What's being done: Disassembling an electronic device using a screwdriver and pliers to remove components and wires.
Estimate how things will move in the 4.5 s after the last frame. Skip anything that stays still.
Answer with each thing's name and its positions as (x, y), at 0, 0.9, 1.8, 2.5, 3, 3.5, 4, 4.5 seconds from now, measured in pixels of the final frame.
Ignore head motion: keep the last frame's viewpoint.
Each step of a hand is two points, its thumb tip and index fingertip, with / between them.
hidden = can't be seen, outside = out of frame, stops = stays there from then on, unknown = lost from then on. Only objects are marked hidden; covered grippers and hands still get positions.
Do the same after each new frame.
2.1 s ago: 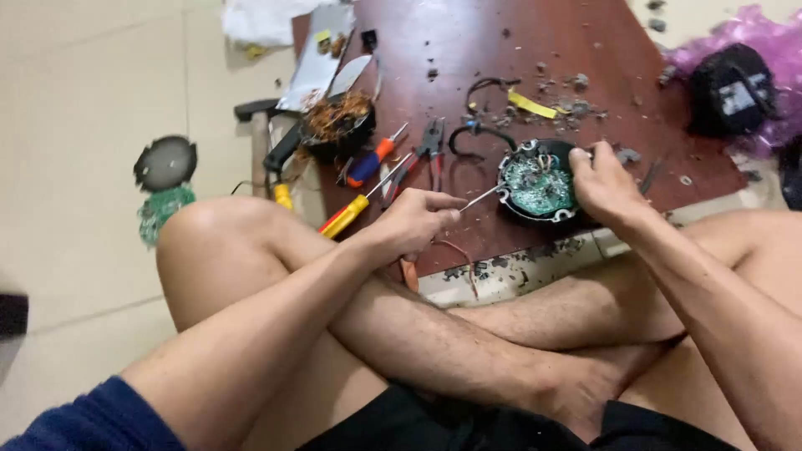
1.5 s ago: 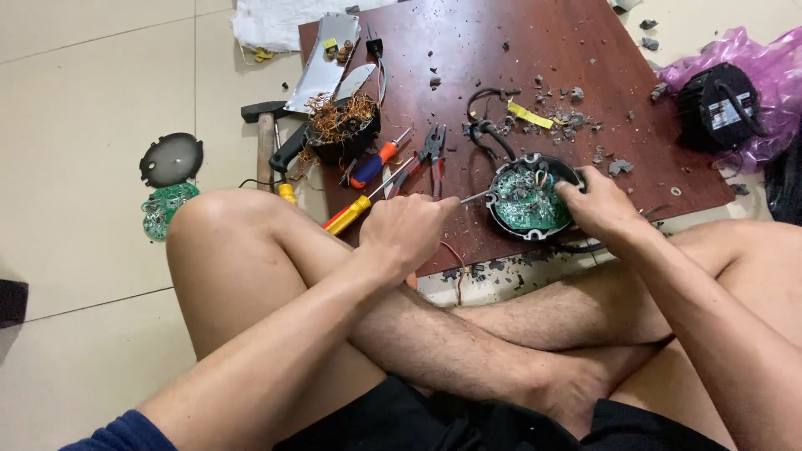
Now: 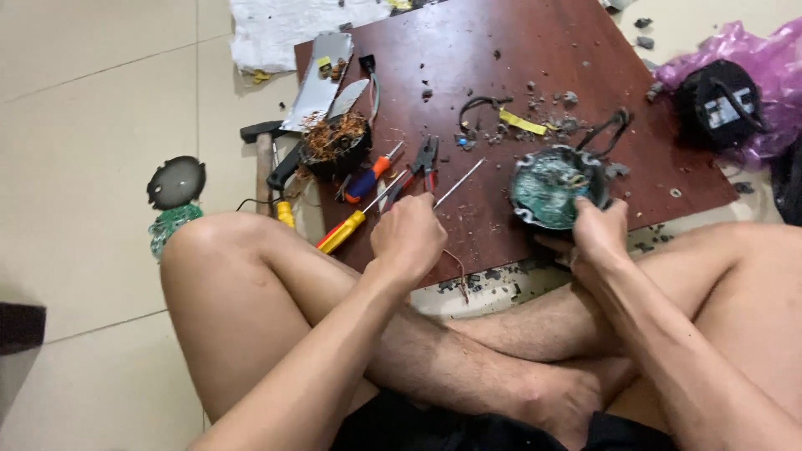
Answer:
round black motor housing: (559, 190) (528, 253) (521, 262) (497, 266) (485, 265) (482, 270) (506, 275) (490, 301)
round green circuit board: (554, 190) (517, 265) hidden hidden hidden hidden (500, 288) (495, 303)
blue-handled flathead screwdriver: (436, 204) (467, 209) (441, 233) stops
thick black cable: (614, 120) hidden (457, 240) hidden hidden hidden hidden hidden
left hand: (426, 220)/(434, 218) (519, 215)/(500, 231) (523, 238)/(500, 227) (494, 253)/(507, 284) (495, 268)/(507, 298) (481, 242)/(491, 261) (490, 217)/(495, 238) (461, 258)/(472, 273)
right hand: (582, 194)/(601, 199) (490, 180)/(496, 188) (478, 207)/(497, 216) (458, 225)/(498, 237) (451, 232)/(492, 245) (440, 220)/(473, 228) (489, 201)/(502, 239) (445, 234)/(475, 251)

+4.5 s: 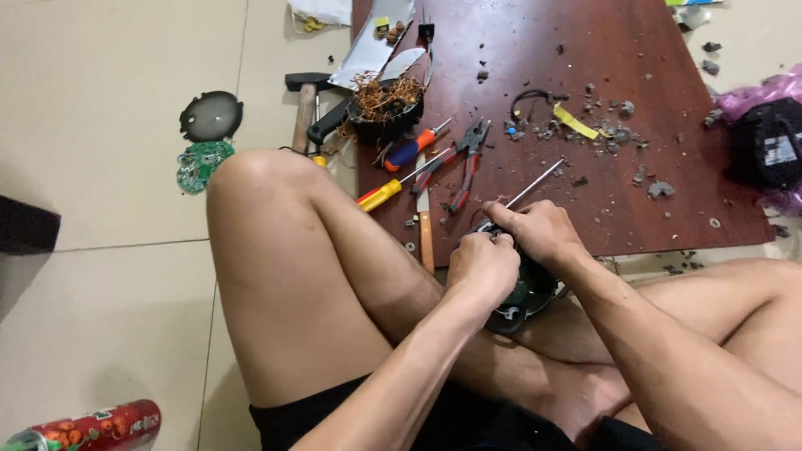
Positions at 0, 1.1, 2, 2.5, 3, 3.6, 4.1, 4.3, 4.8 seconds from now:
round black motor housing: (516, 286) (549, 229) (573, 214) (573, 214) (570, 216) (567, 223) (574, 216) stops
round green circuit board: (521, 288) (545, 228) (569, 217) (569, 217) (566, 220) (563, 227) (571, 220) stops
blue-handled flathead screwdriver: (511, 203) (511, 203) (511, 203) (471, 203) hidden hidden (506, 247) (507, 240) (504, 241)
thick black cable: hidden (624, 180) (555, 233) (558, 234) (574, 230) (552, 267) (515, 265) (516, 257) (503, 234)
left hand: (498, 239)/(501, 256) (452, 201)/(439, 202) (434, 196)/(411, 174) (464, 228)/(447, 220) (513, 224)/(508, 232) (523, 229)/(514, 241) (486, 251)/(487, 252) (489, 241)/(489, 244) (495, 244)/(479, 249)
right hand: (482, 214)/(504, 236) (580, 214)/(587, 199) (609, 201)/(616, 196) (604, 200)/(608, 189) (601, 198)/(602, 190) (588, 197)/(589, 193) (604, 197)/(606, 206) (606, 196)/(609, 205) (608, 191)/(611, 200)

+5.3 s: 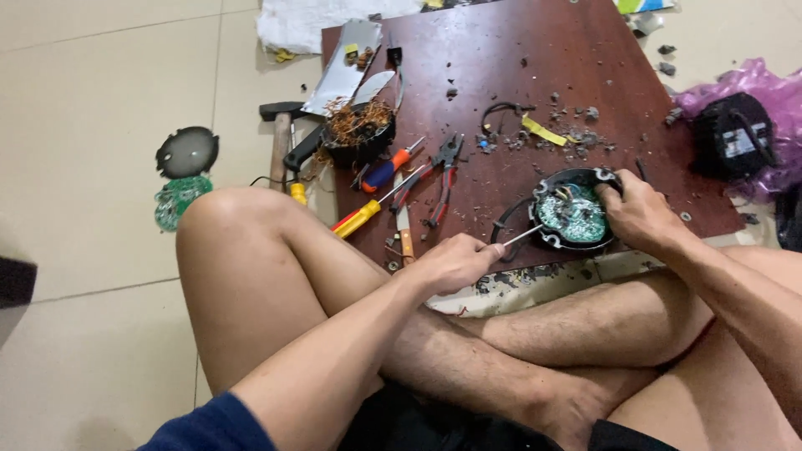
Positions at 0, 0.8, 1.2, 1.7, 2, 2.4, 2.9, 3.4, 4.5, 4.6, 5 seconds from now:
round black motor housing: (576, 210) (572, 207) (570, 206) (558, 219) (557, 225) (551, 227) (565, 209) (564, 214) (559, 216) (559, 217) (544, 221)
round green circuit board: (573, 213) (564, 209) (561, 210) (551, 226) (549, 229) (545, 229) (564, 208) (566, 209) (560, 210) (561, 211) (544, 212)
blue-handled flathead screwdriver: (500, 248) (499, 247) (502, 250) hidden hidden hidden (484, 238) (485, 243) (484, 243) (487, 243) (505, 234)
thick black cable: (499, 225) (511, 226) (510, 222) (498, 236) (490, 245) (479, 258) (487, 181) (483, 190) (479, 186) (479, 186) (462, 173)
left hand: (500, 248)/(489, 274) (501, 244)/(487, 267) (508, 254)/(491, 268) (489, 246)/(479, 252) (488, 246)/(475, 257) (504, 219)/(487, 238) (479, 249)/(465, 268) (479, 245)/(461, 278) (473, 248)/(452, 265) (478, 248)/(450, 268) (503, 242)/(480, 253)
right hand: (605, 188)/(608, 192) (565, 244)/(578, 156) (557, 244)/(581, 162) (557, 228)/(565, 171) (529, 262)/(564, 178) (534, 266)/(559, 174) (551, 245)/(587, 170) (552, 231)/(577, 171) (543, 228)/(575, 179) (544, 229)/(575, 179) (531, 219)/(561, 184)

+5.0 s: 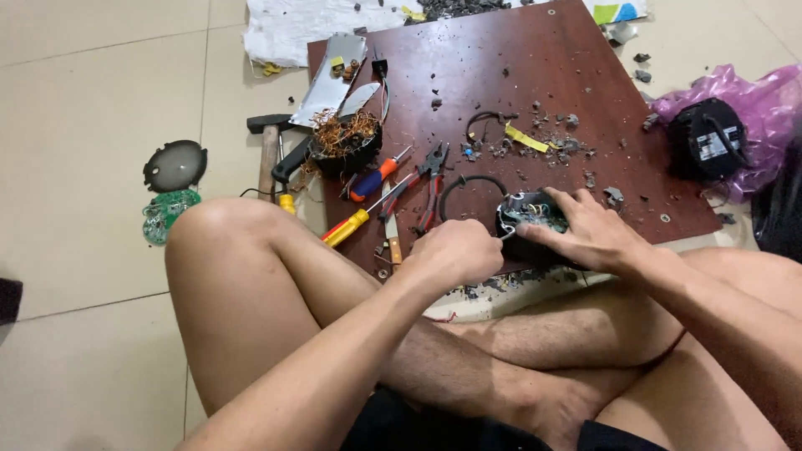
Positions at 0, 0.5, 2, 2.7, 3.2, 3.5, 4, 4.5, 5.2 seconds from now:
round black motor housing: (536, 228) (545, 232) (536, 195) (547, 231) (540, 234) (535, 229) (540, 238) (533, 224) (596, 193)
round green circuit board: (536, 219) (540, 212) (536, 191) (541, 234) (548, 231) (535, 220) (501, 187) (463, 149) (479, 218)
blue-handled flathead screwdriver: (499, 239) (494, 243) (450, 238) (457, 219) stops
thick black cable: (456, 182) (463, 190) (481, 141) (479, 158) (490, 154) (479, 176) (491, 150) hidden hidden
left hand: (497, 247)/(475, 258) (502, 247)/(481, 261) (461, 240)/(449, 262) (516, 254)/(524, 228) (528, 241)/(533, 231) (533, 240)/(532, 234) (527, 215)/(528, 216) (447, 128)/(455, 145) (440, 201)/(451, 214)
right hand: (523, 225)/(552, 192) (521, 214)/(563, 204) (546, 223)/(574, 224) (567, 193)/(561, 230) (576, 200)/(559, 239) (558, 190)/(560, 216) (560, 195)/(563, 224) (587, 195)/(576, 219) (511, 245)/(515, 219)

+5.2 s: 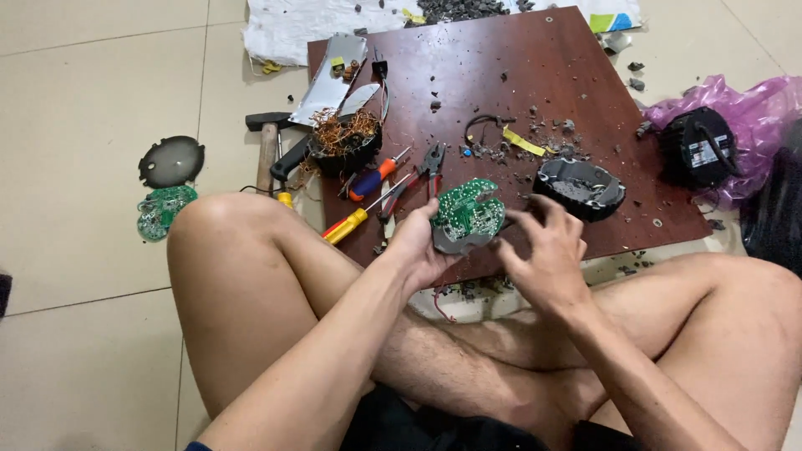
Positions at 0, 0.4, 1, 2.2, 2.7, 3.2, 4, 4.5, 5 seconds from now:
round green circuit board: (469, 213) (496, 214) (490, 238) (481, 237) (482, 249) (491, 246) (479, 253) (486, 253) (490, 254)
red-handled pliers: (425, 173) (425, 173) (425, 173) (425, 173) (425, 173) (425, 173) (425, 173) (419, 181) (425, 193)
yellow-handled screwdriver: (358, 214) (358, 214) (358, 214) (358, 214) (358, 214) (358, 214) (358, 214) (348, 221) (356, 242)
thick black cable: hidden hidden (556, 262) (520, 188) (520, 229) (553, 270) stops
left hand: (431, 196)/(442, 210) (463, 209)/(453, 221) (485, 214)/(483, 220) (480, 211)/(475, 223) (500, 246)/(486, 243) (477, 218)/(450, 217) (424, 202)/(404, 184) (402, 197)/(396, 179) (390, 187)/(391, 179)
right hand: (500, 239)/(503, 213) (521, 212)/(515, 231) (539, 194)/(531, 208) (528, 207)/(528, 218) (506, 216)/(505, 223) (519, 221)/(521, 219) (502, 229)/(501, 225) stops

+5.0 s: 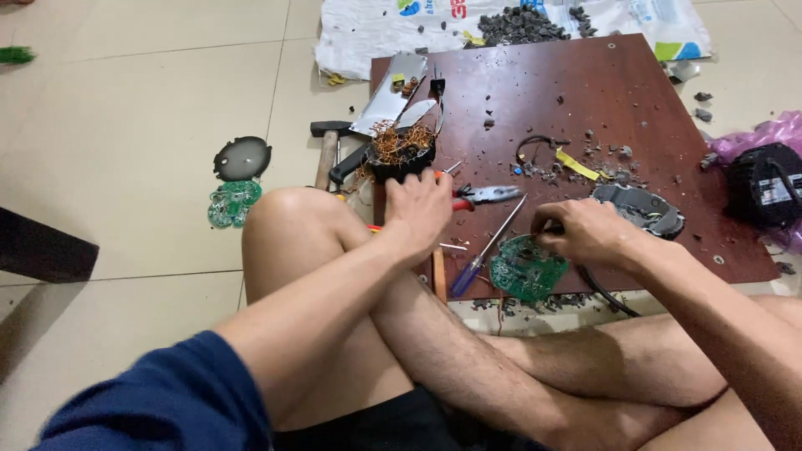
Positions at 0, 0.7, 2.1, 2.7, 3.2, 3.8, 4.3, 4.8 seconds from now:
round green circuit board: (528, 267) (512, 259) (523, 205) (542, 204) (536, 206) (531, 208) (528, 215) (529, 228)
red-handled pliers: (470, 198) (463, 218) (480, 211) (480, 212) (481, 219) (488, 223) (486, 228) (486, 235)
left hand: (435, 190)/(436, 183) (439, 215)/(444, 183) (462, 248)/(463, 240) (457, 245)/(465, 212) (460, 249)/(464, 225) (470, 253)/(472, 246) (470, 255)/(473, 244) (471, 261)/(474, 262)
right hand: (544, 241)/(538, 237) (532, 222)/(522, 214) (583, 193)/(533, 209) (577, 159)/(525, 190) (565, 155)/(521, 193) (550, 152)/(518, 199) (537, 157)/(514, 207) (528, 173)/(504, 215)

